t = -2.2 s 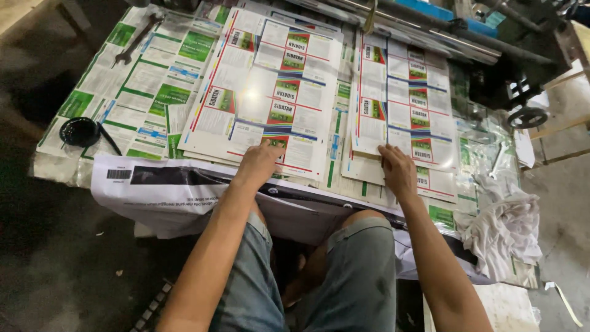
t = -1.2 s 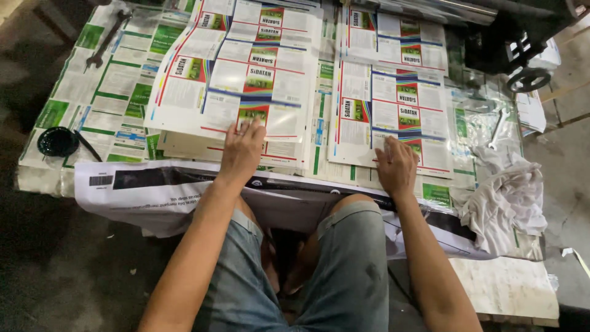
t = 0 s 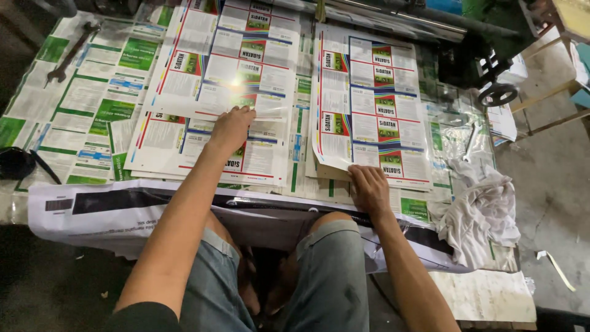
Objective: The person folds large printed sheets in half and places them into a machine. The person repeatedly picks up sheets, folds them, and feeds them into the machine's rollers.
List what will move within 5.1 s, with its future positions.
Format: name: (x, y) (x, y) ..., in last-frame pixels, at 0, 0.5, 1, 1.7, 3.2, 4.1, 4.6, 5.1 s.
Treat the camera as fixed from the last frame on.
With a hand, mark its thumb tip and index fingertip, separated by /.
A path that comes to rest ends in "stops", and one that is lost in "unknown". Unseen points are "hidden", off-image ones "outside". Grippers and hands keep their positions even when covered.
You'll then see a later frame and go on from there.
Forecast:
printed label sheet: (228, 53) (219, 30) (219, 30) (219, 30) hidden hidden hidden hidden
printed label sheet: (371, 104) (367, 111) (371, 110) (373, 114) (377, 54) hidden hidden hidden
printed label sheet: (207, 148) (207, 148) (207, 148) (207, 148) (222, 112) (223, 102) (223, 75) (239, 57)
left hand: (246, 123)/(252, 118) (256, 158)/(254, 136) (239, 188)/(240, 162) (234, 190)/(232, 165) (222, 180)/(226, 169) (223, 164)/(231, 150) (229, 138)/(235, 131) (242, 125)/(247, 113)
right hand: (350, 176)/(350, 169) (349, 177)/(348, 179) (378, 142)/(385, 144) (357, 175)/(347, 161) (354, 174)/(366, 157) (353, 175)/(367, 158) (346, 184)/(351, 167) (352, 186)/(350, 172)

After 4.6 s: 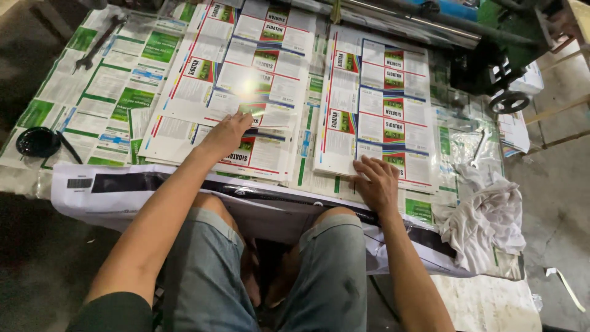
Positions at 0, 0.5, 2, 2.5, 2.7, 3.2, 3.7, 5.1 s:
printed label sheet: (240, 63) (255, 49) (251, 14) hidden hidden hidden hidden hidden
printed label sheet: (379, 104) (379, 104) (369, 113) (368, 81) (374, 56) (374, 56) (374, 56) hidden
printed label sheet: (217, 150) (217, 150) (185, 107) (179, 73) (195, 75) (230, 76) (245, 49) hidden
printed label sheet: hidden hidden (365, 173) (365, 173) (365, 173) (365, 173) (365, 173) (361, 126)
left hand: (242, 128)/(247, 122) (254, 116)/(260, 105) (245, 163)/(244, 158) (235, 148)/(243, 131) (238, 151)/(254, 134) (249, 147)/(259, 135) (257, 117)/(267, 108) (245, 181)/(246, 152)
right hand: (352, 178)/(357, 162) (357, 180)/(356, 167) (364, 167)/(356, 159) (359, 139)/(355, 126) (355, 145)/(358, 126) (354, 180)/(354, 165) (353, 177)/(354, 173) (355, 171)/(364, 171)

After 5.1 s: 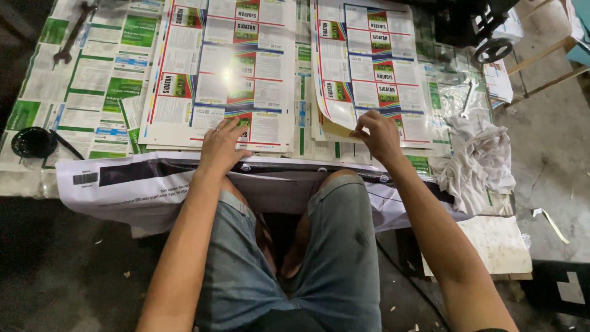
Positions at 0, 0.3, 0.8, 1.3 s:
printed label sheet: (369, 66) (374, 55) (371, 61) (364, 40)
printed label sheet: (221, 76) (221, 76) (221, 76) (220, 62)
left hand: (249, 155)/(247, 127) (247, 151)/(246, 127) (249, 152)/(245, 129) (243, 140)/(246, 137)
right hand: (354, 130)/(363, 129) (372, 106)/(372, 102) (358, 133)/(344, 119) (346, 108)/(341, 94)

